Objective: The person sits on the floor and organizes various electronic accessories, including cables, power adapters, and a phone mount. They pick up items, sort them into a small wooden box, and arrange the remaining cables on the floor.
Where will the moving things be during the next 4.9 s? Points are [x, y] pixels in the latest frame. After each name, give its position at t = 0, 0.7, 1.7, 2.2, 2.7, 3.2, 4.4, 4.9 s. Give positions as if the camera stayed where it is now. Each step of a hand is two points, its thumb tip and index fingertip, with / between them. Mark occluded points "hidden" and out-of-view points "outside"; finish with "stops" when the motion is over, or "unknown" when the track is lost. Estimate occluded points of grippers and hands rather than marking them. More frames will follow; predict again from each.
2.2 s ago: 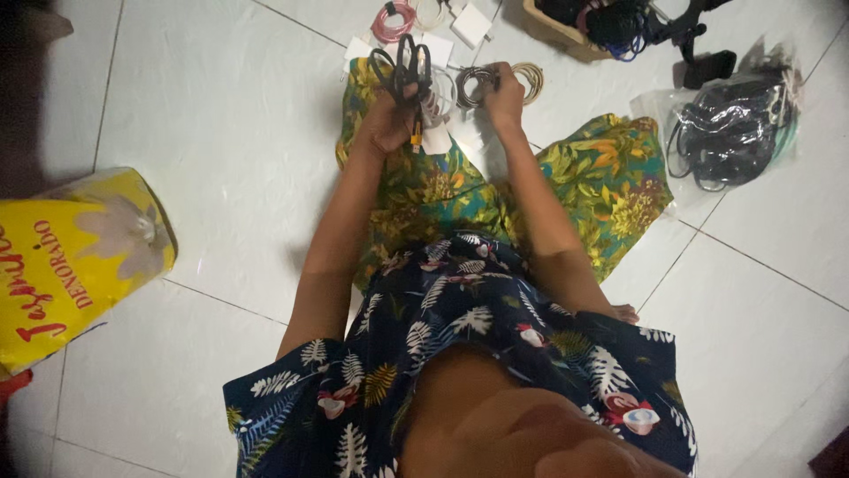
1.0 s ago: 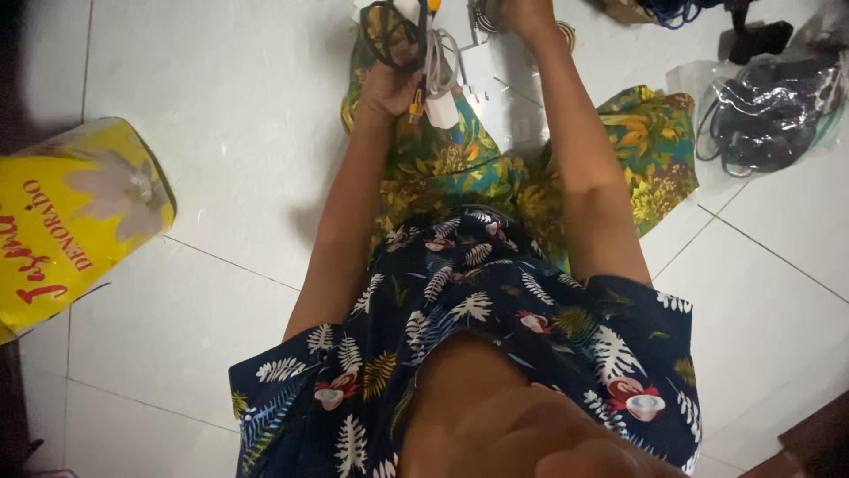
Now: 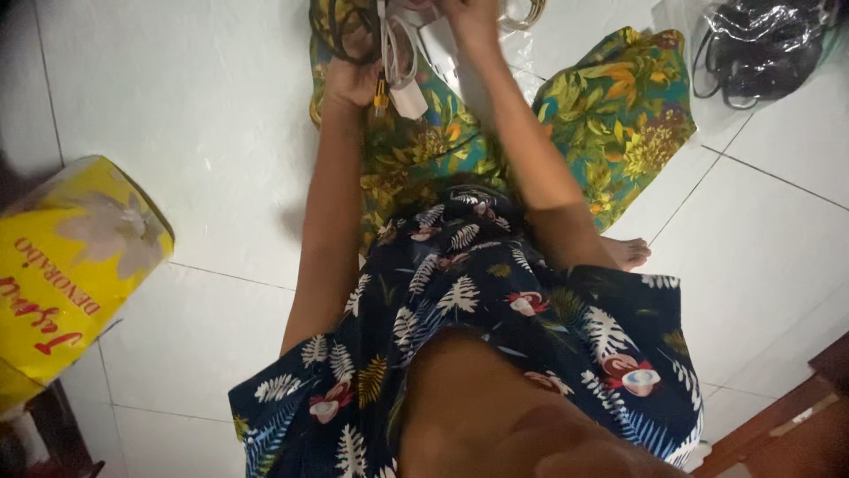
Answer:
bundle of black AV cable and white charger cable: [377, 40] [379, 44] [453, 44] [453, 52] [446, 43] [466, 34] [479, 16] outside
coiled pink cable: hidden [492, 41] [515, 38] [516, 43] [520, 43] [511, 27] [525, 12] outside
left hand: [358, 33]/[386, 34] [369, 38]/[383, 17] [456, 44]/[459, 33] [461, 44]/[462, 35] [447, 23]/[448, 23] [446, 34]/[438, 2] [463, 26]/outside [467, 6]/outside

